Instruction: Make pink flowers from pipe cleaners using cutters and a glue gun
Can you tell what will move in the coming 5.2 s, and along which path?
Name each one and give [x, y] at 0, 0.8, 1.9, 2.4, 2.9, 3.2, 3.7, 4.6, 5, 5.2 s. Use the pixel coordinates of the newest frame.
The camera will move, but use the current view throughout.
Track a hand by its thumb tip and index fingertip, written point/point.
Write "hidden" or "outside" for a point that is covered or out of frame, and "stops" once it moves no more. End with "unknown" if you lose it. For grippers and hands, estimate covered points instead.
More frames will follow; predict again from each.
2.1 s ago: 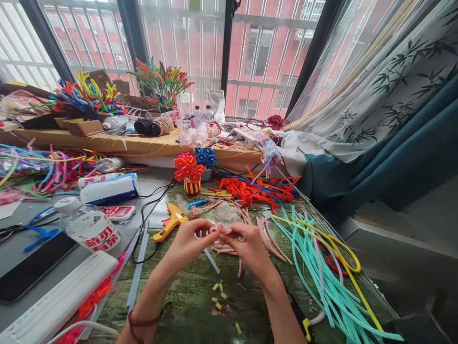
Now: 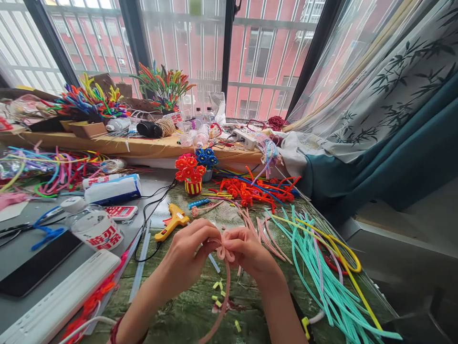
pink pipe cleaner flower: [224, 252] [225, 237] [221, 235] [231, 245] [244, 259] [242, 248] [228, 232] [224, 222] [226, 225] [226, 226]
left hand: [217, 240]/[221, 247] [212, 231]/[213, 233] [224, 234]/[220, 242] [226, 233]/[229, 242] [218, 270]/[240, 263] [218, 242]/[233, 236] [229, 230]/[226, 234] [224, 218]/[221, 224] [226, 222]/[224, 228] [226, 223]/[224, 228]
right hand: [222, 246]/[227, 257] [228, 237]/[229, 242] [220, 237]/[220, 242] [230, 238]/[238, 248] [235, 251]/[241, 257] [239, 245]/[244, 251] [227, 235]/[227, 240] [226, 230]/[219, 225] [227, 232]/[220, 228] [225, 234]/[222, 231]

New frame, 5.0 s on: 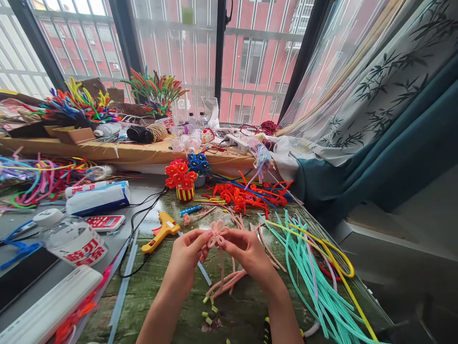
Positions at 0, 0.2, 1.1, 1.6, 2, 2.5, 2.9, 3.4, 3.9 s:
pink pipe cleaner flower: [217, 235] [216, 235] [222, 237] [219, 239] [215, 239] [207, 234] [212, 235] [215, 240] [214, 239]
left hand: [216, 232]/[215, 238] [217, 233]/[215, 238] [215, 238]/[223, 232] [216, 237]/[222, 232] [211, 236]/[216, 229] [205, 229]/[209, 226] [209, 233]/[211, 230] [215, 235]/[216, 231] [212, 236]/[215, 234]
right hand: [217, 243]/[211, 239] [215, 245]/[213, 241] [217, 238]/[216, 245] [217, 239]/[216, 239] [217, 238]/[211, 245] [208, 248]/[202, 255] [214, 236]/[204, 247] [213, 236]/[212, 240] [213, 235]/[212, 241]

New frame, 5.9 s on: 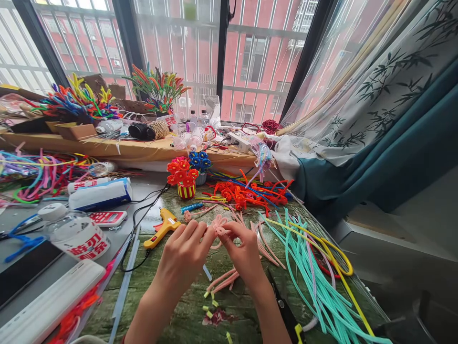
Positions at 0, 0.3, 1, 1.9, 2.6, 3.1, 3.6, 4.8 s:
pink pipe cleaner flower: [219, 227] [218, 228] [215, 234] [218, 239] [218, 244] [218, 244] [225, 235] [220, 235]
left hand: [212, 234]/[211, 239] [210, 235]/[211, 238] [212, 242]/[215, 246] [212, 239]/[213, 255] [215, 236]/[212, 252] [215, 234]/[210, 252] [221, 241]/[219, 238] [215, 236]/[216, 248]
right hand: [217, 231]/[214, 235] [216, 232]/[211, 237] [214, 236]/[211, 242] [218, 244]/[212, 251] [216, 243]/[212, 251] [215, 245]/[210, 252] [223, 232]/[220, 242] [216, 237]/[213, 245]

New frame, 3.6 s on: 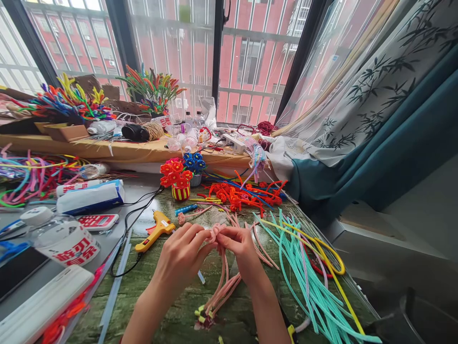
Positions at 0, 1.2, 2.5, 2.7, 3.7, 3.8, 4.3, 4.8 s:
pink pipe cleaner flower: [218, 237] [213, 237] [210, 238] [209, 237] [213, 240] [211, 240] [211, 241] [208, 239]
left hand: [214, 244]/[212, 241] [208, 239]/[208, 251] [206, 235]/[205, 250] [206, 235]/[204, 248] [204, 244]/[208, 242] [204, 243]/[207, 242] [204, 242]/[207, 241] [204, 243]/[208, 247]
right hand: [215, 235]/[212, 244] [209, 239]/[206, 248] [207, 241]/[204, 245] [206, 242]/[203, 245] [211, 236]/[208, 246] [210, 237]/[207, 247] [210, 236]/[208, 246] [206, 239]/[207, 248]

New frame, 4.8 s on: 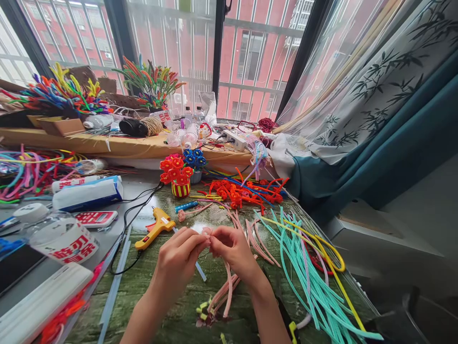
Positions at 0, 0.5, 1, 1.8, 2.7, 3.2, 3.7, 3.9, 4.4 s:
left hand: [206, 241]/[210, 245] [204, 240]/[204, 251] [206, 239]/[203, 249] [203, 236]/[204, 245] [206, 245]/[209, 240] [202, 238]/[202, 235] [201, 238]/[202, 242] [201, 238]/[203, 242] [200, 236]/[198, 247]
right hand: [207, 237]/[209, 246] [206, 242]/[208, 248] [204, 241]/[206, 250] [204, 240]/[202, 247] [212, 236]/[205, 241] [200, 238]/[200, 243] [201, 239]/[199, 245] [204, 238]/[202, 244] [202, 241]/[200, 252]

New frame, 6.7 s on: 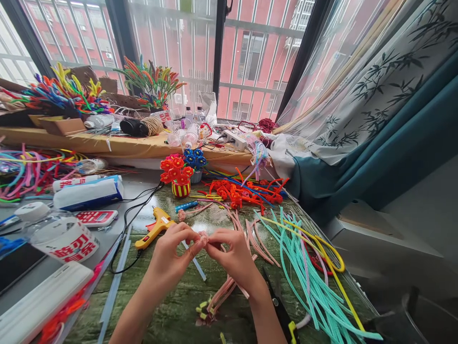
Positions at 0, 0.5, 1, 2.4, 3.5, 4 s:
left hand: [206, 240]/[201, 248] [202, 238]/[199, 248] [205, 237]/[204, 237] [211, 238]/[211, 248] [208, 240]/[207, 247] [208, 241]/[204, 251]
right hand: [202, 244]/[200, 255] [201, 244]/[199, 255] [204, 238]/[198, 237] [210, 239]/[212, 252] [208, 243]/[209, 253] [206, 248]/[206, 257]

